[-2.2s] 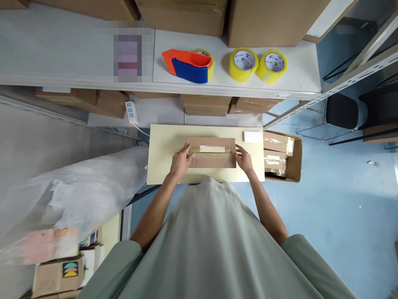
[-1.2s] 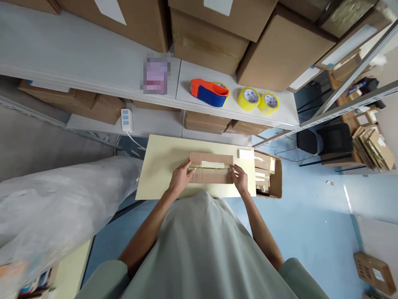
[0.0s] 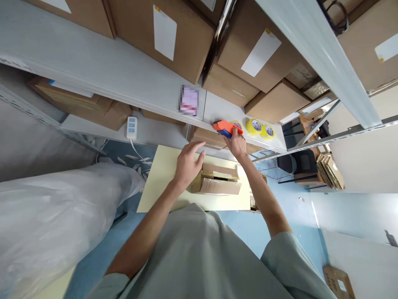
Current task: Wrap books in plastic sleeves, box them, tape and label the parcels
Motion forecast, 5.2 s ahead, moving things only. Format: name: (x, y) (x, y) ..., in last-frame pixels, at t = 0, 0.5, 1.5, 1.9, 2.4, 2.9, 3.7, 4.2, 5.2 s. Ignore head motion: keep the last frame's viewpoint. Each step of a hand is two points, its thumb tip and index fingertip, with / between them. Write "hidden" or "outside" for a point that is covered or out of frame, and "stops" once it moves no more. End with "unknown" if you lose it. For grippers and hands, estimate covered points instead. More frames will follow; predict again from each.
orange and blue tape dispenser: (228, 129) (228, 170) (219, 186) (238, 183) (219, 171) (213, 171) (227, 176) (229, 182) (259, 182)
left hand: (204, 151)/(206, 143) (210, 164)/(211, 161) (209, 181)/(205, 185) (196, 179)/(193, 183) (199, 178)/(197, 180) (197, 185)/(195, 177) (207, 183)/(207, 175) (201, 187)/(205, 177) (200, 177)/(197, 178)
right hand: (221, 134)/(230, 130) (223, 178)/(230, 171) (218, 193)/(228, 187) (235, 184)/(250, 187) (215, 171)/(231, 173) (208, 172)/(224, 172) (222, 178)/(236, 178) (225, 184)/(234, 182) (255, 184)/(260, 185)

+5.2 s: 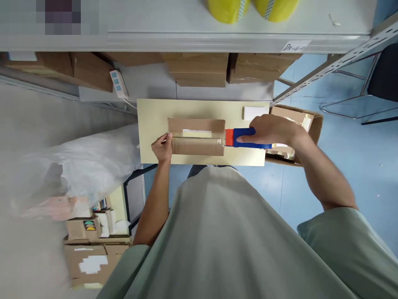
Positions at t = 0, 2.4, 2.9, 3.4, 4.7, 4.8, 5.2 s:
small cardboard box with white labels: (197, 137) (186, 139) (189, 137) (181, 129) stops
orange and blue tape dispenser: (245, 138) (218, 152) (214, 158) (221, 153) (232, 171) (235, 169) (245, 157)
left hand: (170, 133)/(171, 134) (164, 151)/(164, 145) (173, 153)/(167, 148) (181, 156)/(174, 144) (217, 169)/(216, 170) (211, 168)/(210, 169) (205, 156)/(204, 157)
right hand: (234, 141)/(252, 142) (215, 155)/(218, 155) (212, 153)/(213, 160) (219, 160)/(228, 151) (232, 178)/(236, 163) (237, 175)/(241, 161) (245, 161)/(251, 150)

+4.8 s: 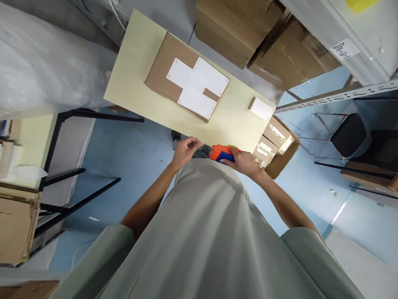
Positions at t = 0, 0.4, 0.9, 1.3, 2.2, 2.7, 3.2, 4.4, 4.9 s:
small cardboard box with white labels: (187, 77) (187, 77) (187, 77) (187, 77) (191, 84) (205, 90) (205, 90) (191, 90) (190, 90)
orange and blue tape dispenser: (223, 154) (235, 147) (234, 141) (232, 143) (232, 145) (214, 141) (217, 144) (212, 126) (189, 123)
left hand: (200, 141)/(197, 144) (196, 128)/(194, 129) (196, 118)/(195, 119) (196, 118)/(195, 118) (199, 103)/(200, 107) (198, 109)/(191, 105) (199, 110)/(192, 106) (180, 102)/(174, 63) (211, 95)/(192, 61)
right hand: (223, 160)/(231, 149) (234, 151)/(244, 143) (231, 145)/(242, 139) (229, 146)/(240, 142) (227, 147)/(233, 145) (212, 147)/(215, 140) (216, 151)/(218, 144) (216, 132)/(211, 128) (190, 130)/(184, 126)

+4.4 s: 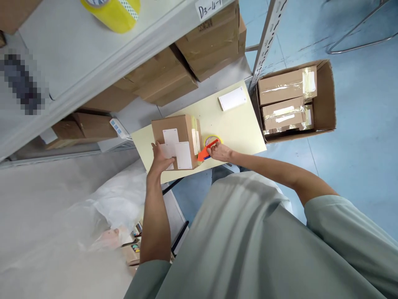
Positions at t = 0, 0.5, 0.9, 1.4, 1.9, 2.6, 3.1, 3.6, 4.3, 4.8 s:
small cardboard box with white labels: (175, 143) (172, 146) (174, 148) (175, 150) (175, 150) (177, 150) (174, 150) (168, 155) (128, 186) (159, 165)
orange and blue tape dispenser: (209, 149) (194, 162) (228, 150) (216, 145) (203, 161) (215, 136) (210, 131) (203, 126) (40, 35) (64, 45)
left hand: (176, 157)/(155, 140) (187, 132)/(160, 129) (190, 138)/(163, 128) (197, 153)/(177, 131) (194, 162)/(193, 143) (197, 166)/(198, 149) (198, 165)/(200, 149) (194, 155)/(191, 141) (44, 133)/(34, 113) (127, 136)/(127, 122)
right hand: (214, 150)/(210, 150) (197, 166)/(194, 166) (234, 153)/(230, 149) (222, 148)/(220, 146) (209, 164)/(205, 165) (222, 139)/(218, 137) unknown

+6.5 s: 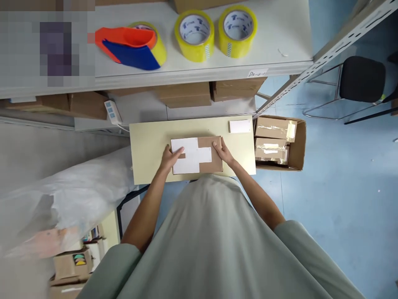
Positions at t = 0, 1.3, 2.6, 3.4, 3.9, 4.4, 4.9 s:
white adhesive shipping label: (239, 126) (237, 126) (254, 126) (267, 135) (258, 140) (238, 149) (239, 129)
left hand: (184, 147)/(176, 143) (223, 135)/(223, 126) (243, 137)/(248, 125) (251, 142)/(249, 135) (252, 153)/(243, 158) (238, 155)/(233, 160) (249, 158)/(243, 160)
right hand: (212, 142)/(218, 136) (235, 131)/(231, 131) (263, 123)/(260, 130) (281, 134)/(275, 141) (275, 138)/(269, 144) (259, 149)/(257, 153) (257, 151)/(252, 145)

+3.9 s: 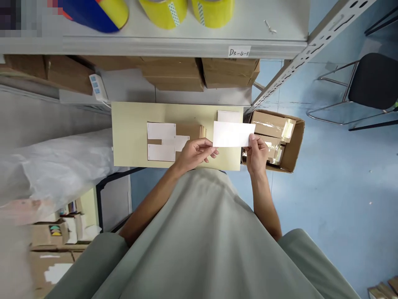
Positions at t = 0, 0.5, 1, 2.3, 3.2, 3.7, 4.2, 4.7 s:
white adhesive shipping label: (234, 135) (198, 142) (201, 118) (165, 144) (85, 161) (62, 164) (73, 159) (111, 162)
white label backing paper: hidden hidden hidden hidden (78, 143) outside hidden hidden
left hand: (220, 148)/(213, 152) (200, 149)/(199, 153) (210, 153)/(208, 155) (185, 159)/(188, 163) (63, 149)/(63, 150) (12, 113)/(21, 119) (95, 165)/(90, 164) (137, 169)/(134, 166)
right hand: (252, 135)/(247, 141) (224, 145)/(222, 148) (223, 147)/(218, 138) (191, 159)/(191, 158) (105, 166)/(118, 172) (81, 171)/(100, 176) (106, 161)/(121, 165) (134, 167)/(146, 169)

